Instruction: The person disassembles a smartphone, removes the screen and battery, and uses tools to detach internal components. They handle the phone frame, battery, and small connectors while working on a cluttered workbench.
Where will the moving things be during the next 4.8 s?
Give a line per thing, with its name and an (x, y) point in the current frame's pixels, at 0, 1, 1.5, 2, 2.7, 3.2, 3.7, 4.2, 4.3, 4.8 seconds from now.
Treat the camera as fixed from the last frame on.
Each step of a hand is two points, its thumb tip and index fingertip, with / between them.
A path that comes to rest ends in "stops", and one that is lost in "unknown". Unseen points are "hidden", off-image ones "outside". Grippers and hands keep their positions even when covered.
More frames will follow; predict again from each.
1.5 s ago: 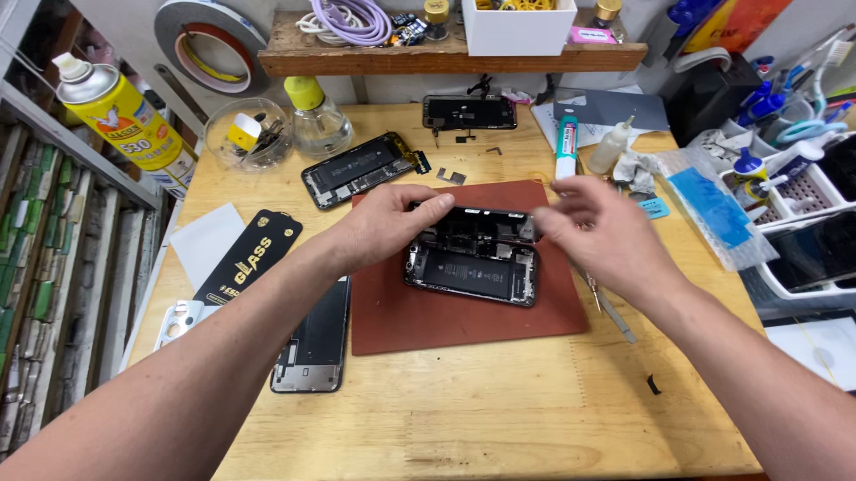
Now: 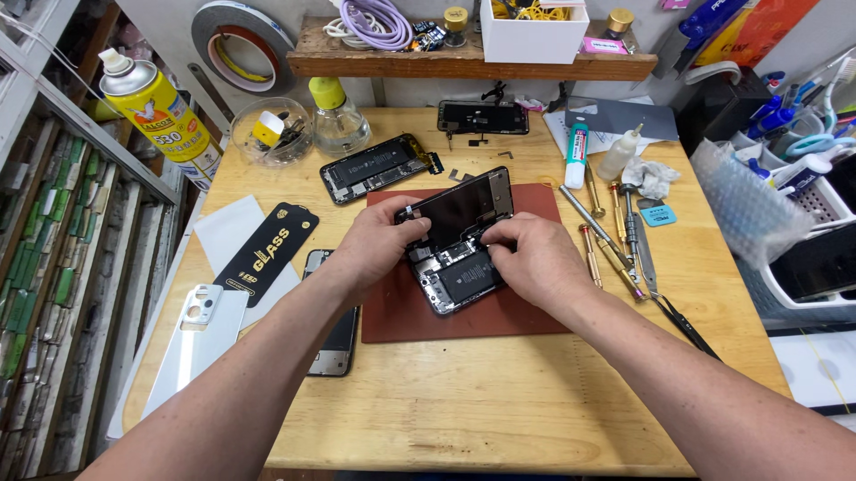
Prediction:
right hand: (493, 246)/(488, 241) (485, 249)/(477, 222) (487, 249)/(475, 228) (488, 250)/(473, 232) (497, 251)/(487, 213) (495, 253)/(477, 217) (495, 251)/(480, 221) stops

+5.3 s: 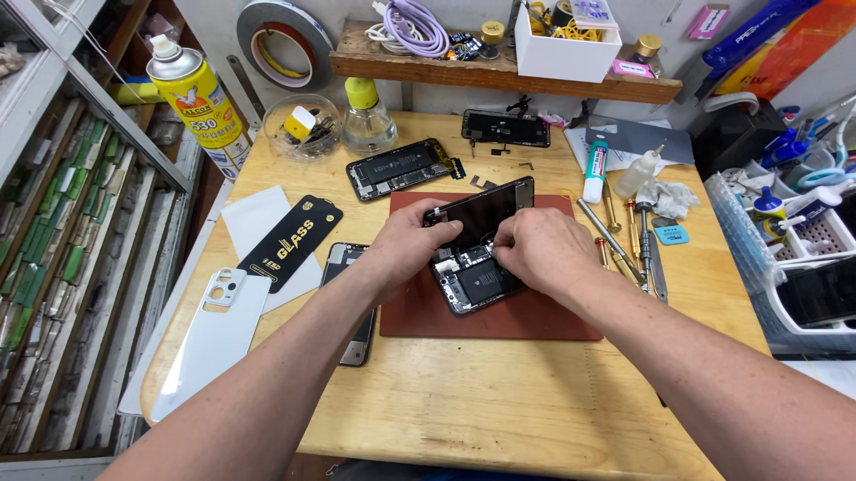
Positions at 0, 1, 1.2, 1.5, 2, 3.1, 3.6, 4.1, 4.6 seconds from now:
right hand: (504, 252)/(501, 250) (487, 252)/(505, 246) (501, 249)/(501, 243) (499, 249)/(502, 244) (493, 242)/(492, 240) (496, 248)/(494, 242) (490, 249)/(497, 242) (496, 250)/(502, 246) (506, 236)/(503, 230)

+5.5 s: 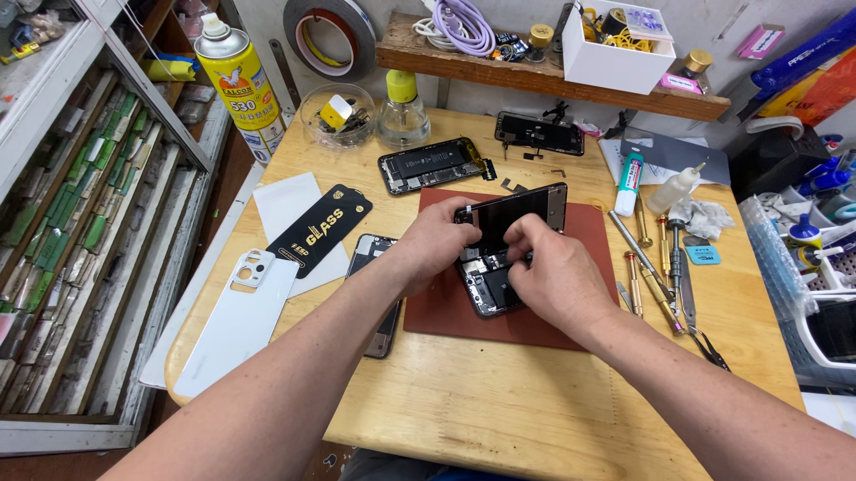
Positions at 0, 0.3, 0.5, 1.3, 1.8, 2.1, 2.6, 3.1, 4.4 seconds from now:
black phone screen assembly: (512, 216) (513, 216) (513, 216) (515, 216) (514, 219) (515, 218) (516, 218) (513, 218) (779, 300)
left hand: (479, 234)/(488, 216) (478, 235)/(489, 216) (478, 234)/(488, 218) (479, 234)/(488, 217) (480, 233)/(487, 215) (479, 234)/(488, 217) (480, 233)/(488, 218) (476, 232)/(485, 213) (526, 256)/(506, 193)
right hand: (521, 266)/(515, 243) (520, 271)/(515, 245) (522, 268)/(509, 246) (520, 260)/(510, 238) (516, 272)/(508, 264) (513, 272)/(509, 265) (511, 271)/(511, 267) (522, 263)/(520, 231) (726, 337)/(813, 307)

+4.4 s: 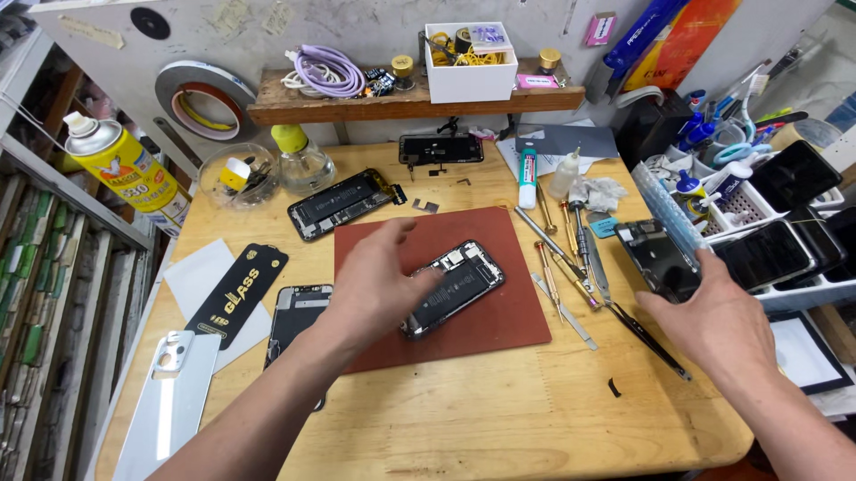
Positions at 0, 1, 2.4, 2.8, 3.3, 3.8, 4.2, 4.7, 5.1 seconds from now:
opened smartphone frame: (449, 290) (465, 296) (432, 277) (399, 277) (401, 310) (404, 354) (432, 261) stops
black phone screen assembly: (659, 262) (676, 305) stops
black phone battery: (449, 295) (465, 305) (420, 279) (399, 284) (403, 318) (414, 358) (440, 255) stops
flat metal pry tool: (564, 311) (564, 311) (564, 311) (564, 311) (581, 301) (601, 288) (551, 192) (533, 210) (524, 215)
left hand: (436, 277)/(408, 222) (442, 331)/(478, 241) (408, 272)/(412, 260) (389, 288)/(382, 272) (344, 266)/(375, 289) (398, 317)/(416, 332) (412, 244)/(425, 230) (425, 247)/(424, 227) (429, 245)/(423, 226)
right hand: (642, 303)/(708, 255) (479, 335)/(474, 259) (495, 268)/(481, 263) (574, 332)/(580, 310) (582, 331)/(579, 313) (580, 300)/(547, 274) (576, 178)/(524, 187) (509, 206)/(503, 199) (502, 208)/(494, 203)

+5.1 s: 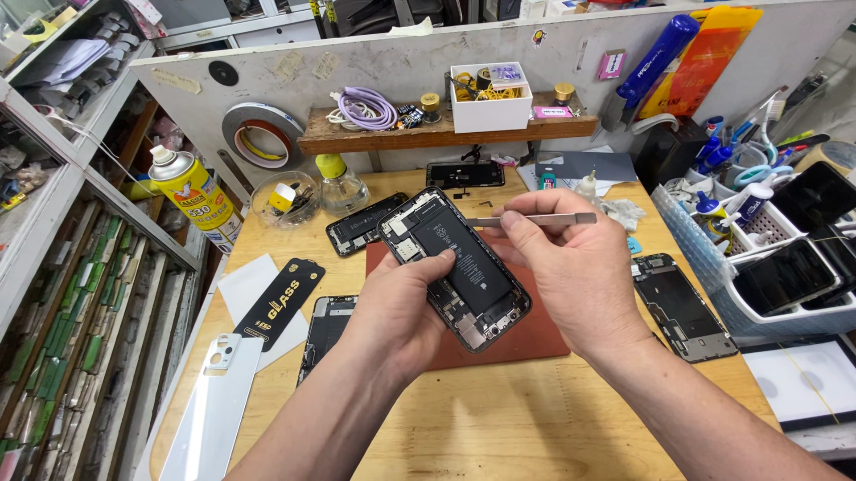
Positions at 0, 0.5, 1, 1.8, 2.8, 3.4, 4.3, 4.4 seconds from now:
opened smartphone frame: (453, 270) (453, 271) (449, 271) (448, 277) (450, 281) (454, 297) (416, 287) (414, 293)
black phone battery: (461, 263) (462, 264) (458, 264) (456, 272) (459, 275) (461, 289) (494, 268) (494, 268)
flat metal pry tool: (531, 220) (527, 228) (522, 237) (523, 225) (524, 234) (520, 246) (556, 248) (552, 251)
left hand: (446, 250)/(442, 233) (450, 252)/(447, 235) (450, 247)/(445, 231) (449, 254)/(444, 238) (448, 260)/(447, 248) (384, 243)/(448, 247) (375, 244)/(409, 248) (381, 244)/(416, 251)
right hand: (511, 214)/(504, 210) (503, 224)/(497, 223) (493, 233)/(492, 230) (505, 217)/(497, 216) (495, 234)/(492, 235) (463, 278)/(463, 266) (536, 263)/(545, 253) (544, 289)/(555, 272)

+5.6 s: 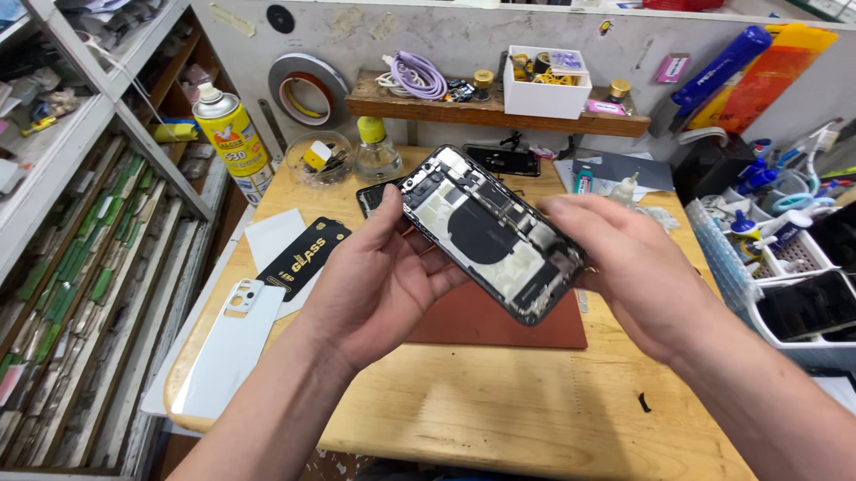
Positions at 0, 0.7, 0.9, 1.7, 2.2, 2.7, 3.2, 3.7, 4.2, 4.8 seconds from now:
opened smartphone frame: (491, 235) (514, 258) (516, 260) (518, 257) (511, 264) (508, 267) (508, 261) (488, 251) (480, 251) (486, 256)
left hand: (388, 186)/(448, 192) (443, 234)/(469, 203) (446, 233)/(470, 201) (452, 232)/(477, 203) (448, 231)/(468, 204) (447, 233)/(467, 206) (445, 231)/(463, 204) (446, 235)/(442, 214) (440, 236)/(448, 215) (447, 233)/(447, 211)
right hand: (568, 209)/(539, 214) (517, 218)/(514, 231) (520, 218)/(516, 230) (527, 220)/(518, 233) (523, 226)/(514, 238) (523, 232)/(515, 241) (525, 231)/(512, 239) (506, 226)/(494, 231) (494, 224)/(484, 228) (511, 235)/(497, 244)

